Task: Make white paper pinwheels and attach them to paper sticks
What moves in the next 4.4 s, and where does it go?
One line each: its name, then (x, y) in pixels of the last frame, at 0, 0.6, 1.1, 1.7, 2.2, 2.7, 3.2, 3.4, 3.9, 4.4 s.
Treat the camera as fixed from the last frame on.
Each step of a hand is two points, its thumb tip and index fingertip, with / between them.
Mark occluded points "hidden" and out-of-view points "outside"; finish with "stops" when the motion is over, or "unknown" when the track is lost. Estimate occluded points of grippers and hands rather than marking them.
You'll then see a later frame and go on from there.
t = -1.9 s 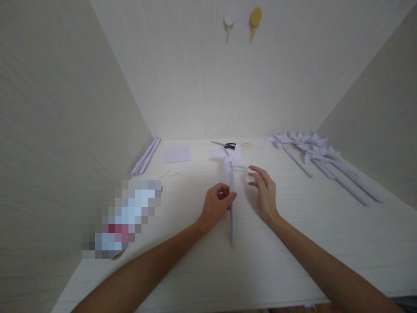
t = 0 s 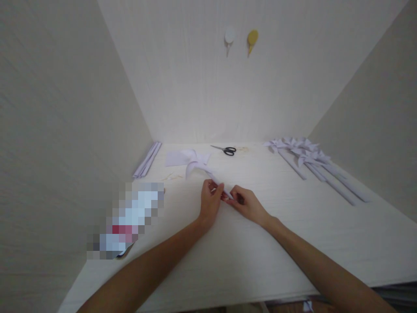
white paper pinwheel on a stick: (208, 174) (242, 153) (288, 160) stops
left hand: (223, 183)/(217, 185) (226, 184)/(223, 192) (225, 187)/(225, 194) (224, 187)/(224, 193) (224, 187)/(223, 193) (225, 187)/(221, 193) (225, 186)/(221, 193) (225, 185)/(222, 193) (223, 184)/(222, 192) (186, 163)/(186, 164)
right hand: (227, 201)/(237, 203) (261, 176)/(260, 168) (304, 174)/(302, 175) (312, 181)/(313, 182) (312, 183)/(312, 185) (310, 181)/(313, 183) (295, 177)/(296, 178) (261, 180)/(262, 189) (230, 182)/(233, 195) (227, 184)/(231, 197)

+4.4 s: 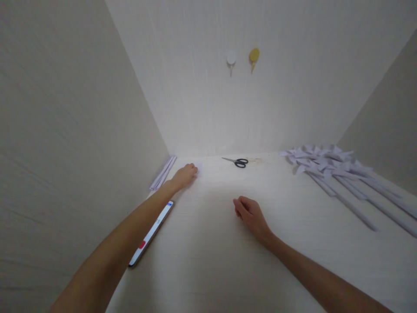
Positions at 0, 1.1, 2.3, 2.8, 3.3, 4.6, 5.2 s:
white square paper sheet: (195, 168) (196, 169) (221, 156) (232, 192) (240, 220) (246, 215) (239, 226)
left hand: (196, 176)/(196, 177) (196, 172)/(196, 176) (209, 154)/(203, 161) (217, 192)/(211, 201) (225, 198)/(224, 195) (237, 211)/(239, 215) (225, 198)/(231, 196)
right hand: (234, 199)/(238, 214) (234, 200)/(238, 214) (237, 197)/(238, 211) (246, 206)/(249, 186) (246, 226)/(244, 225) (248, 207)/(248, 213) (234, 226)/(239, 231)

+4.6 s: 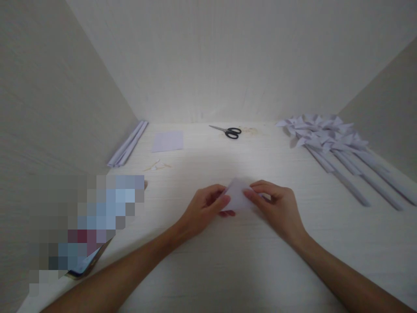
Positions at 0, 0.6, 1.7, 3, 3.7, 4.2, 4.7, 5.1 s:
white square paper sheet: (237, 195) (228, 208) (224, 229) (221, 232) stops
left hand: (232, 197)/(233, 200) (216, 179)/(223, 176) (228, 190)/(230, 194) (224, 186)/(228, 194) (223, 185)/(229, 193) (222, 185)/(229, 193) (222, 185)/(228, 194) (221, 186)/(223, 197)
right hand: (245, 191)/(244, 197) (227, 215)/(231, 219) (226, 209)/(237, 224) (224, 211)/(231, 227) (225, 211)/(236, 227) (226, 211)/(238, 227) (226, 211)/(236, 227) (226, 210)/(241, 225)

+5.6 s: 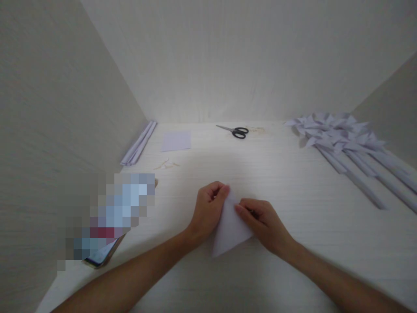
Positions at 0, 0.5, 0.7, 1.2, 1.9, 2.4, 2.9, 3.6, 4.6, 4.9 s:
white square paper sheet: (231, 224) (232, 220) (233, 218) (236, 214) (244, 213) (258, 213) (225, 198) (231, 210) (230, 210) (227, 209)
left hand: (230, 186)/(226, 200) (232, 187)/(227, 201) (233, 186)/(227, 200) (233, 188)/(228, 202) (239, 196)/(233, 211) (250, 207)/(244, 217) (223, 175)/(221, 179) (226, 178)/(232, 183) (225, 178)/(231, 181) (222, 176)/(227, 182)
right hand: (235, 206)/(250, 222) (239, 202)/(250, 218) (239, 201)/(250, 217) (243, 198)/(250, 214) (248, 190)/(256, 203) (263, 177)/(260, 186) (244, 205)/(251, 205) (236, 213)/(250, 222) (237, 215)/(251, 225) (236, 216)/(248, 224)

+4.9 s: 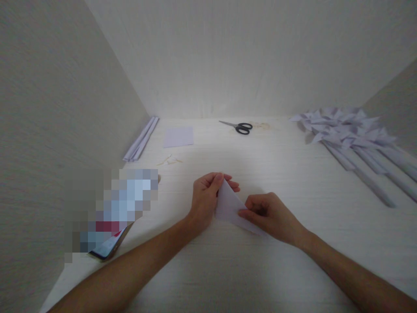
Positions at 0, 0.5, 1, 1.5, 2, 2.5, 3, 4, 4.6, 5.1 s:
white square paper sheet: (230, 206) (231, 208) (233, 206) (232, 207) (234, 211) (244, 226) (221, 198) (227, 194) stops
left hand: (225, 172)/(230, 178) (229, 173)/(231, 181) (235, 178)/(235, 182) (228, 174)/(235, 186) (234, 178)/(237, 189) (242, 187)/(248, 197) (214, 164)/(220, 174) (235, 179)/(238, 185) (230, 176)/(239, 186) (224, 169)/(227, 174)
right hand: (239, 213)/(251, 221) (240, 213)/(257, 218) (240, 209)/(258, 213) (241, 211)/(259, 215) (241, 212)/(258, 217) (238, 202)/(255, 217) (239, 203)/(251, 220) (246, 199)/(250, 213) stops

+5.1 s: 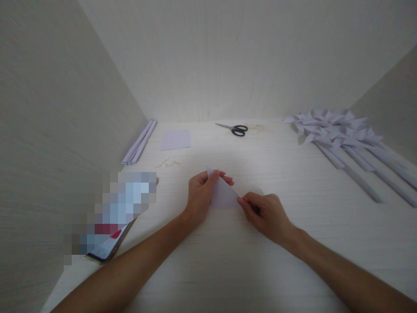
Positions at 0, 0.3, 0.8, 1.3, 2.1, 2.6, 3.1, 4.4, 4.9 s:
white square paper sheet: (222, 194) (225, 199) (229, 204) (228, 203) (227, 204) (225, 197) (240, 185) (245, 174) (244, 191)
left hand: (220, 170)/(223, 174) (221, 172)/(230, 181) (225, 174)/(233, 182) (229, 176)/(228, 177) (223, 171)/(231, 183) (219, 167)/(226, 173) (218, 169)/(222, 181) (229, 182)/(229, 171) (239, 195)/(241, 182)
right hand: (240, 200)/(246, 215) (237, 206)/(248, 218) (237, 197)/(239, 209) (235, 196)/(241, 209) (235, 197)/(230, 203) (237, 195)/(242, 205) (263, 168)/(272, 183) (249, 179)/(250, 185) (242, 191)/(247, 198)

